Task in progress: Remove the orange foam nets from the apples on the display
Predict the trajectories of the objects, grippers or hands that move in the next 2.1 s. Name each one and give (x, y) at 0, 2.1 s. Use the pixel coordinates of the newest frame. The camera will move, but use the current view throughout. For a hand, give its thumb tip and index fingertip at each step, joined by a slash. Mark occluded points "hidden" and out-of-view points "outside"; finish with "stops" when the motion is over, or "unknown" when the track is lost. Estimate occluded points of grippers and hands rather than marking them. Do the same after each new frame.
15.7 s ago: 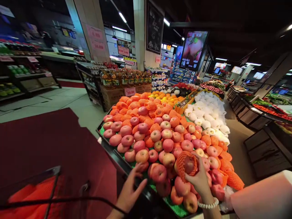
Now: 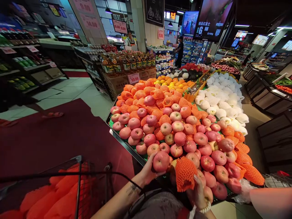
red apple: (161, 162) (164, 142)
orange foam net: (185, 173) (178, 161)
left hand: (157, 150)/(164, 155) (184, 177)/(174, 152)
right hand: (194, 174)/(188, 166) (188, 164)/(186, 160)

